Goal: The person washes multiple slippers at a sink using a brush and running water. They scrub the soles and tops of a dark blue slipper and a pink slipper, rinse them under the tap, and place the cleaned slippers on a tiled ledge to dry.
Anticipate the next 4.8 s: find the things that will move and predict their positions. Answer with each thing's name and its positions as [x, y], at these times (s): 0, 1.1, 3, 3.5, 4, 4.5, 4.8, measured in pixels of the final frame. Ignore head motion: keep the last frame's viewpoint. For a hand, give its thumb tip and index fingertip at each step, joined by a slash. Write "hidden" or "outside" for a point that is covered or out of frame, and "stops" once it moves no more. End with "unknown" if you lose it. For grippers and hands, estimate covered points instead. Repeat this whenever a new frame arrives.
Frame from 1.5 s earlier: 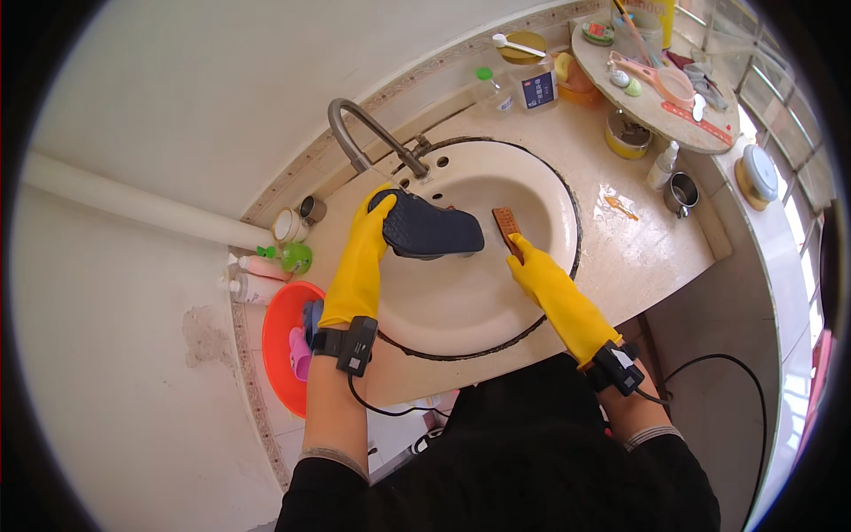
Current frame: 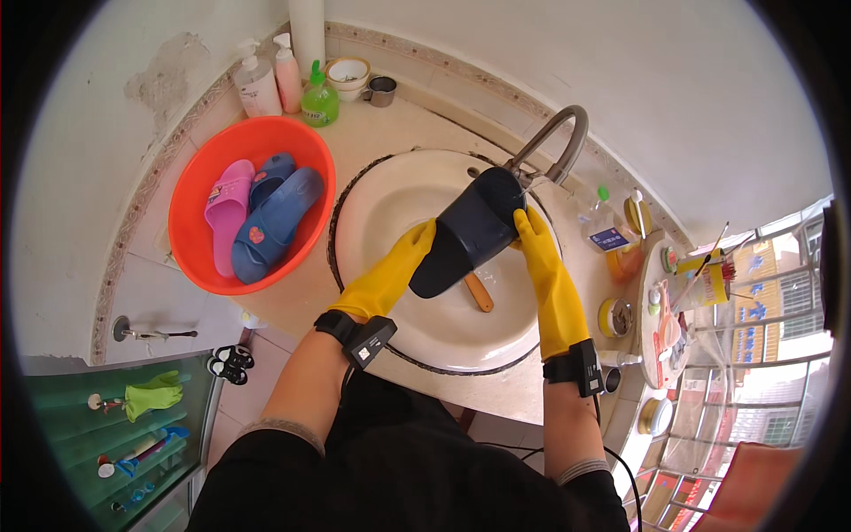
dark navy slipper: [469, 231] [470, 242] [499, 236] [494, 220] [485, 216] [493, 212] [495, 209]
left hand: [434, 230]/[430, 224] [443, 263]/[435, 247] [471, 238]/[470, 218] [447, 216]/[444, 211] [477, 208]/[469, 227] [481, 188]/[479, 195] [489, 180]/[486, 189]
right hand: [517, 211]/[512, 206] [528, 206]/[507, 210] [555, 224]/[549, 220] [550, 205]/[544, 205] [536, 189]/[530, 198] [546, 182]/[537, 196] [554, 182]/[545, 194]

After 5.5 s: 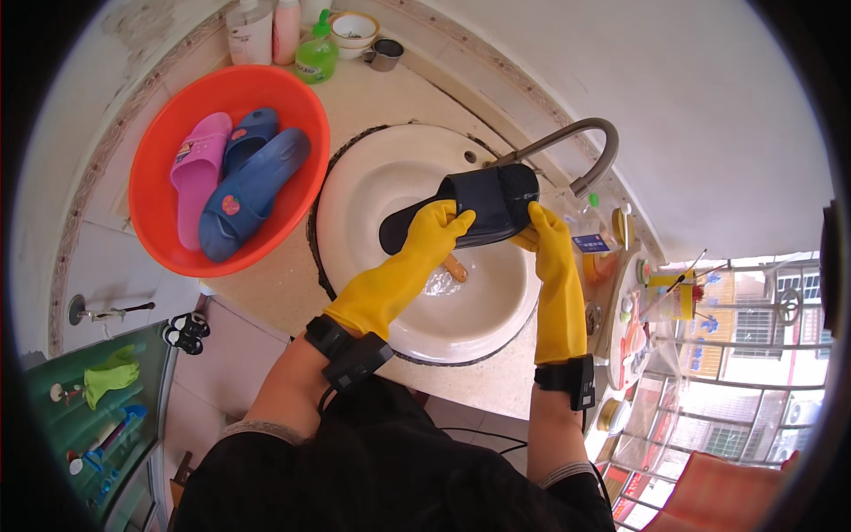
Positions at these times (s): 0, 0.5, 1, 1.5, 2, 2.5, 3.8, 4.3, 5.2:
dark navy slipper: [465, 210] [452, 206] [451, 217] [481, 226] [520, 251] [520, 257] [477, 230] [485, 229] [452, 215]
left hand: [471, 215]/[468, 219] [462, 231]/[450, 221] [465, 238]/[455, 229] [451, 226]/[440, 210] [471, 216]/[450, 200] [450, 191]/[460, 212] [410, 216]/[412, 203] [430, 208]/[425, 159] [382, 144]/[398, 169]
right hand: [534, 203]/[516, 205] [527, 212]/[508, 207] [527, 216]/[514, 210] [546, 244]/[538, 241] [578, 289]/[567, 284] [579, 291]/[577, 280] [550, 232]/[554, 208] [548, 269]/[547, 247] [507, 256]/[513, 236]

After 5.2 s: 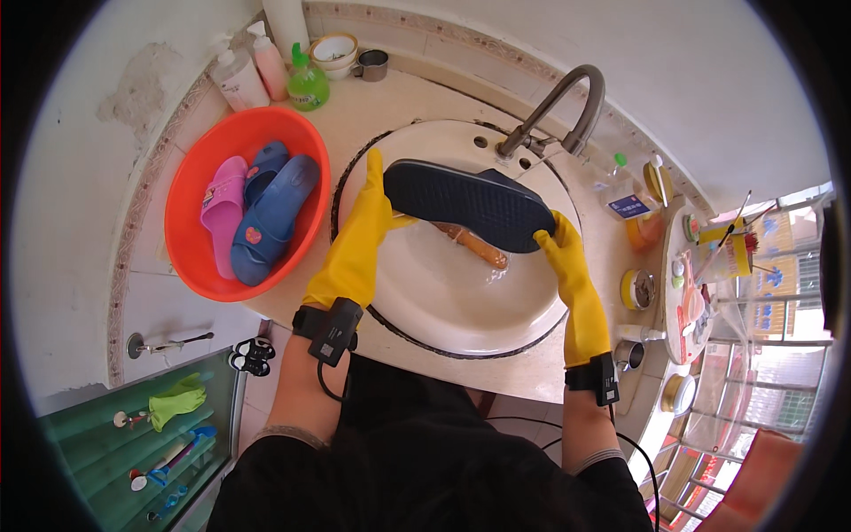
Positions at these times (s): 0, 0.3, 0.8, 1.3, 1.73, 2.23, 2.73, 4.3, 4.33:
dark navy slipper: [469, 203] [469, 213] [483, 199] [505, 205] [532, 250] [575, 266] [597, 292] outside outside
left hand: [379, 151]/[407, 170] [398, 191]/[409, 186] [418, 213]/[426, 175] [437, 217]/[444, 186] [463, 261]/[473, 264] [457, 238]/[458, 234] [459, 251]/[459, 241] [610, 409]/[613, 406] [610, 413]/[613, 410]
right hand: [537, 235]/[541, 214] [540, 240]/[540, 215] [566, 226]/[558, 211] [573, 222]/[573, 212] [520, 253]/[537, 232] [548, 273]/[592, 259] [597, 303]/[599, 279] outside outside

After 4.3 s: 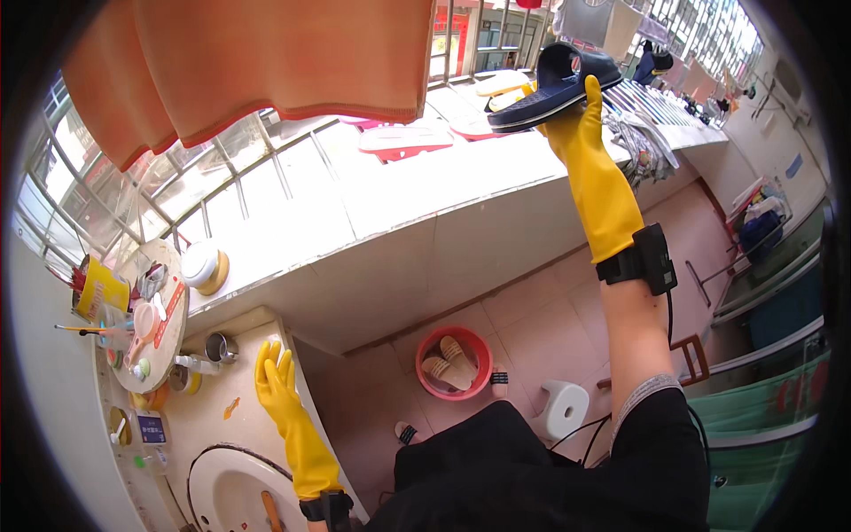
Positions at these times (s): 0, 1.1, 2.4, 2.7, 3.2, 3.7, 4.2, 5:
dark navy slipper: [556, 90] [444, 100] [444, 94] [434, 87] [443, 71] [438, 81] [434, 93] [439, 88]
left hand: [264, 362]/[264, 346] [366, 251]/[320, 261] unknown
right hand: [594, 77]/[553, 79] [474, 105]/[430, 88] [471, 95]/[432, 82] [460, 92]/[422, 75] [475, 74]/[450, 67] [468, 92]/[428, 66] [462, 99]/[425, 78] [457, 93]/[435, 73]

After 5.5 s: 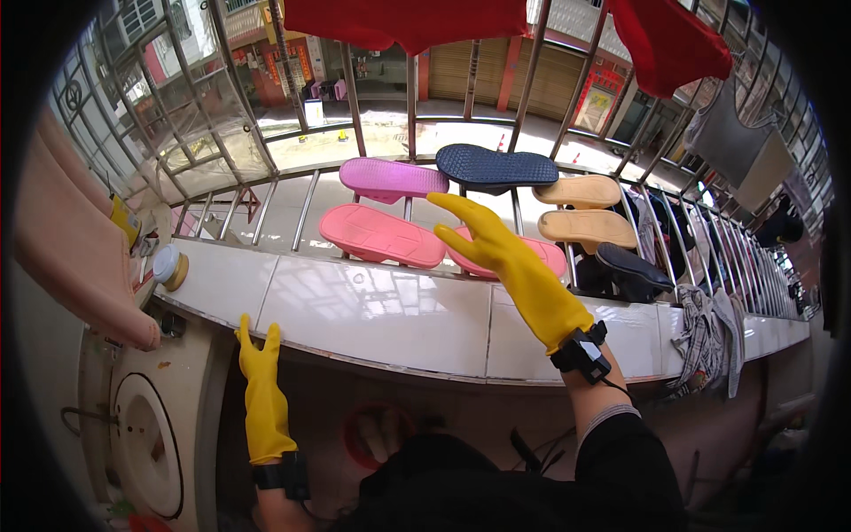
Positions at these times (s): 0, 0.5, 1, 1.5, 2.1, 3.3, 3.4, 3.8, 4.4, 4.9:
pink slipper with cartoon strap: hidden hidden outside outside [108, 503] [162, 449] [161, 450] [159, 452] [165, 455] [175, 450]
left hand: [275, 326]/[246, 314] [166, 436]/[163, 428] outside outside [118, 514]/[117, 511] [169, 439]/[176, 436] [167, 440]/[175, 437] [161, 443]/[170, 431] [166, 442]/[173, 430] [176, 436]/[186, 431]
right hand: [440, 232]/[435, 198] [242, 388]/[222, 365] [159, 452]/[147, 438] [157, 431]/[150, 420] [182, 441]/[176, 442] stops

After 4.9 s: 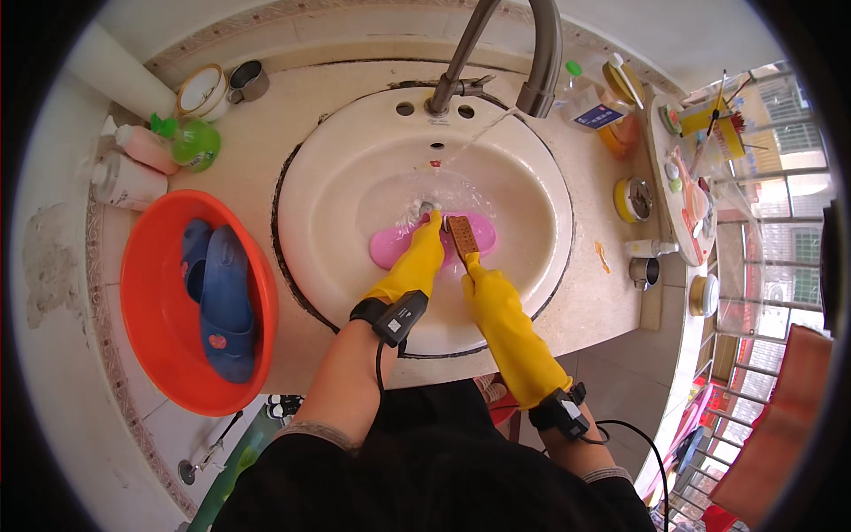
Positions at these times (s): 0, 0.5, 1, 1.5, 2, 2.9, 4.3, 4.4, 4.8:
wooden scrub brush: [465, 243] [462, 219] [460, 216] [472, 225] [459, 233] [491, 218] [466, 204] [435, 232] [462, 207]
pink slipper with cartoon strap: [432, 239] [428, 243] [426, 243] [427, 242] [424, 240] [421, 240] [421, 211] stops
left hand: [431, 208]/[441, 217] [428, 217]/[428, 222] [429, 215]/[428, 218] [425, 215]/[430, 220] [419, 214]/[431, 220] [422, 212]/[422, 216] [403, 199]/[404, 190] [405, 195]/[406, 187] [411, 186]/[418, 188]
right hand: [469, 269]/[473, 252] [464, 259]/[468, 238] [462, 246]/[464, 228] [472, 254]/[473, 239] [459, 263]/[461, 245] [492, 243]/[495, 227] [467, 243]/[468, 218] [462, 249]/[463, 223] [465, 248]/[466, 227]

